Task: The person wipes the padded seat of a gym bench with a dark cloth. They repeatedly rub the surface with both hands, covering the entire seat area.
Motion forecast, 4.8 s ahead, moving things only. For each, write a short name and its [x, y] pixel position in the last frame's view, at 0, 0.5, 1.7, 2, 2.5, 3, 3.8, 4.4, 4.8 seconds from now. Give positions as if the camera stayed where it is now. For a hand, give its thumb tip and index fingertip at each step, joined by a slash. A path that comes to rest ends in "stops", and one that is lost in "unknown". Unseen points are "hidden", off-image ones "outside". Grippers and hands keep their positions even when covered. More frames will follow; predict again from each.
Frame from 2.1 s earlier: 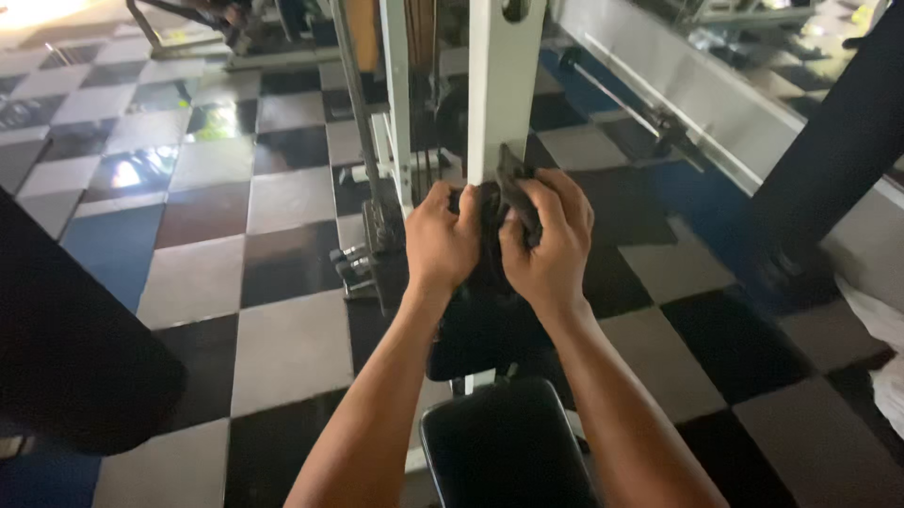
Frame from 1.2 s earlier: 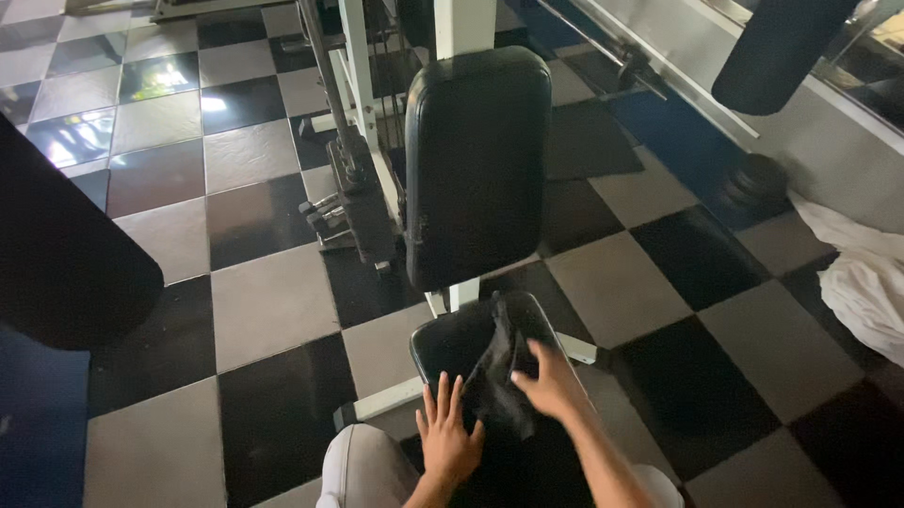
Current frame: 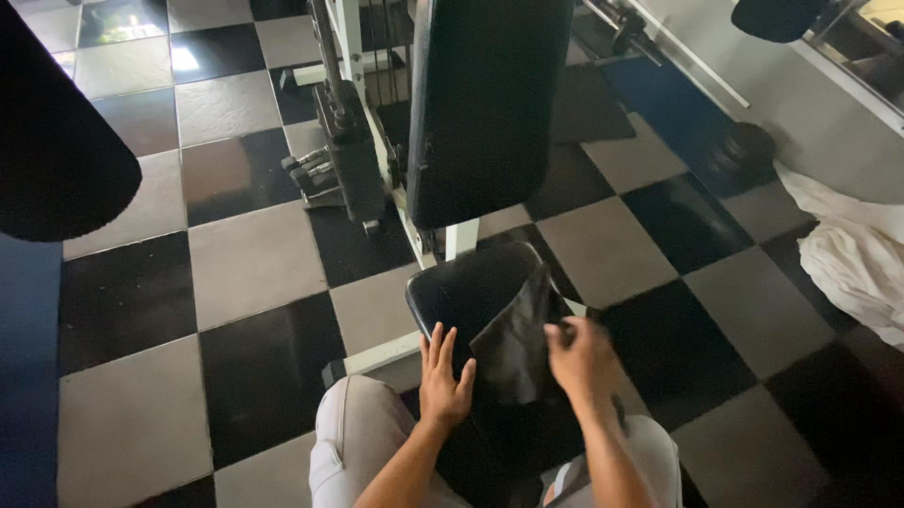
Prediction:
dark cleaning cloth: [520, 347] [494, 324] [503, 357] [510, 374] [479, 308] [513, 387] [499, 305] [557, 390] [505, 305]
left hand: [472, 361]/[453, 330] [457, 348]/[453, 344] [464, 377]/[426, 353] [464, 379]/[427, 354] [469, 383]/[429, 356] [470, 377]/[425, 354] [460, 378]/[429, 356] stops
right hand: [547, 330]/[564, 322] [495, 355]/[507, 325] [477, 356]/[501, 319] [485, 375]/[511, 337] [452, 300]/[478, 272] [487, 398]/[506, 355] [461, 289]/[485, 264] [526, 375]/[557, 344] [480, 298]/[514, 277]

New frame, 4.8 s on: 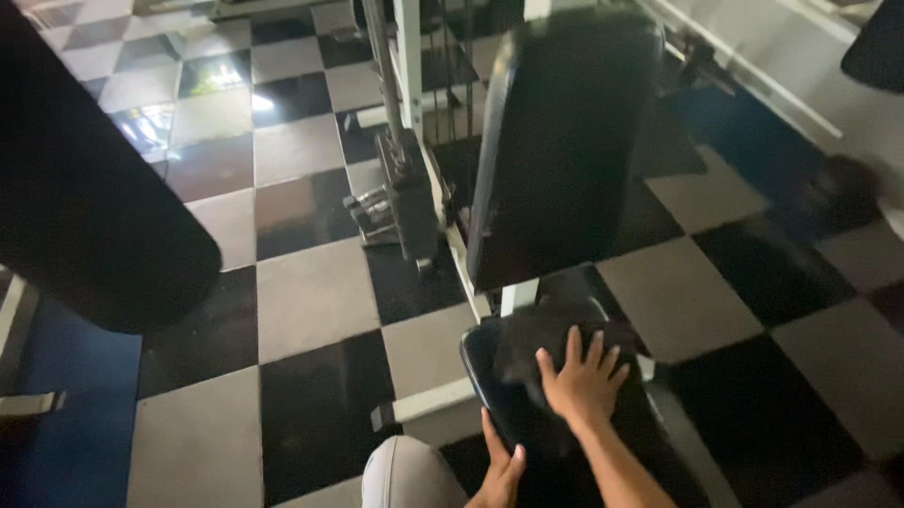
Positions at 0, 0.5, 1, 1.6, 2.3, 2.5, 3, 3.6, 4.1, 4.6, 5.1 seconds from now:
dark cleaning cloth: [568, 361] [572, 456] [590, 391] [617, 454] [607, 493] [633, 474] [626, 435] [578, 441] [583, 456] [619, 457] [594, 462]
left hand: [519, 437]/[485, 410] [510, 427]/[478, 405] [510, 433]/[483, 408] [509, 425]/[485, 403] [512, 429]/[484, 402] [513, 430]/[484, 401] [508, 430]/[481, 404] [507, 438]/[484, 403] [513, 426]/[481, 398] [511, 430]/[480, 401] [529, 430]/[503, 392]
right hand: [541, 353]/[578, 331] [542, 466]/[563, 420] [565, 374]/[602, 355] [594, 439]/[619, 404] outside/[576, 455] [607, 455]/[636, 417] [600, 405]/[633, 381] [544, 449]/[566, 402] [547, 469]/[564, 419] [582, 436]/[614, 405] [552, 474]/[568, 426]

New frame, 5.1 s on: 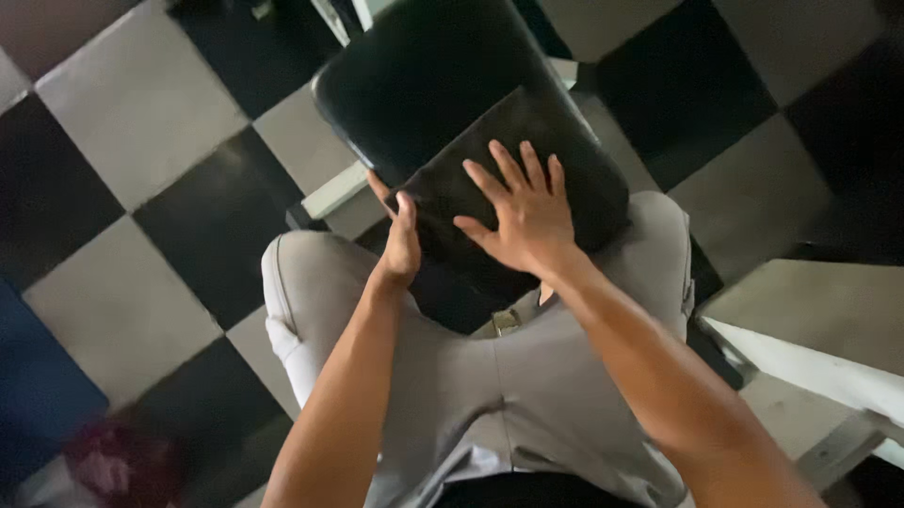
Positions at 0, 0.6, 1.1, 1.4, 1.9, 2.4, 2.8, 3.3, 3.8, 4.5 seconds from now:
dark cleaning cloth: [501, 195] [527, 162] [511, 157] [455, 163] [509, 160] [496, 187] [494, 186] [494, 120] [427, 134] [497, 198]
left hand: [417, 185]/[383, 150] [408, 193]/[372, 167] [408, 185]/[370, 159] [411, 184]/[431, 195] [417, 198]/[366, 172] [412, 189]/[362, 167] [409, 190]/[357, 171] [418, 199]/[364, 174] [407, 170]/[389, 181] [408, 174]/[357, 153]
right hand: [457, 223]/[468, 165] [491, 149]/[516, 99] [465, 133]/[499, 85] [413, 180]/[416, 127] [463, 161]/[477, 106] [452, 220]/[440, 164] [444, 199]/[458, 144] [451, 103]/[477, 54] [375, 164]/[375, 106] [453, 223]/[463, 175]

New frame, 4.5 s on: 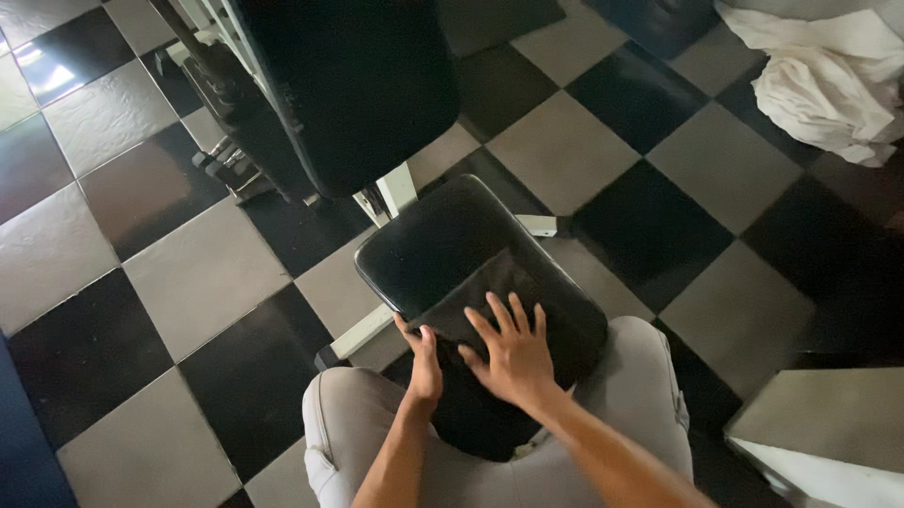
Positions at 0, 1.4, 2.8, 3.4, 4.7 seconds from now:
dark cleaning cloth: [497, 327] [427, 235] [426, 238] [491, 357] [503, 354]
left hand: [427, 314]/[387, 300] [490, 222]/[448, 196] [462, 227]/[430, 200] [536, 372]/[503, 325] [557, 364]/[512, 314]
right hand: [464, 350]/[469, 311] [527, 248]/[551, 278] [534, 249]/[555, 272] stops

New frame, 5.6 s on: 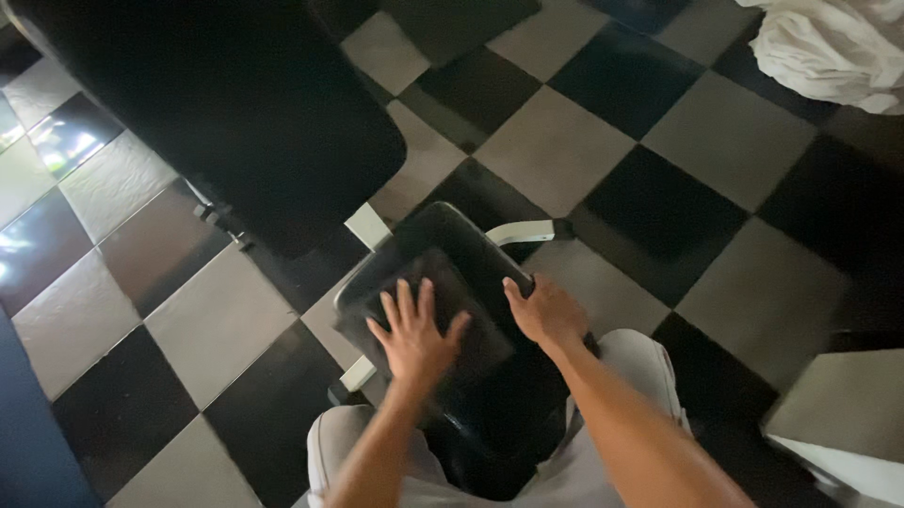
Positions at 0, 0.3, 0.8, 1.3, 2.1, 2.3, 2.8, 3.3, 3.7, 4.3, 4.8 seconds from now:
dark cleaning cloth: [431, 325] [478, 399] [392, 283] [451, 362] [437, 257] [440, 272] [487, 398] [384, 299] [455, 354] [382, 305] [475, 380]
left hand: [465, 317]/[427, 284] [530, 407]/[488, 355] [427, 270]/[389, 242] [497, 365]/[455, 320] [479, 234]/[454, 208] [482, 255]/[454, 227] [548, 403]/[512, 353] [393, 274]/[354, 266] [503, 347]/[461, 308] [407, 281]/[362, 265] [543, 388]/[502, 340]

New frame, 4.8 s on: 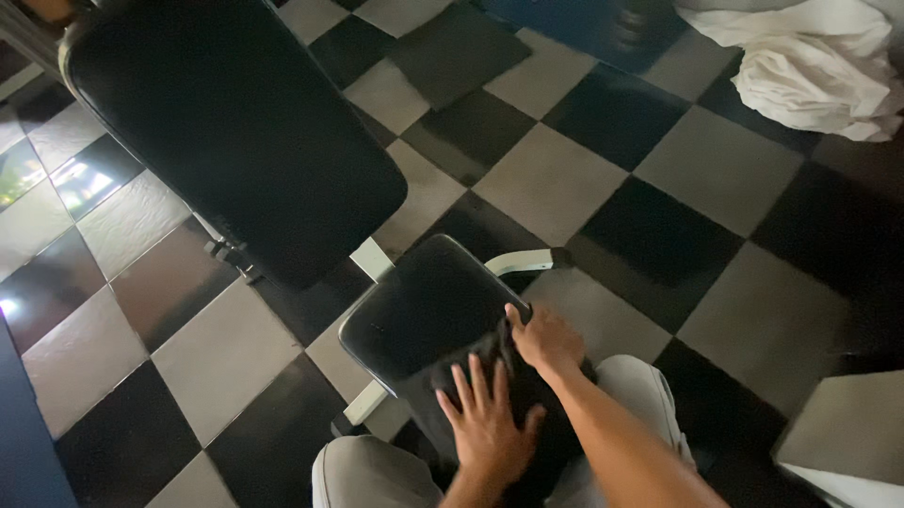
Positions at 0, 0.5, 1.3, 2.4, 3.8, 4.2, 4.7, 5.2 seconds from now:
dark cleaning cloth: [477, 406] [415, 332] [489, 435] [452, 381] [440, 355] [475, 429] [394, 322] [484, 429]
left hand: [544, 413]/[503, 366] [453, 319]/[416, 288] [545, 457]/[499, 398] [501, 370]/[464, 333] [483, 343]/[448, 314] [521, 428]/[487, 380] [418, 296]/[387, 281] [538, 432]/[499, 380]

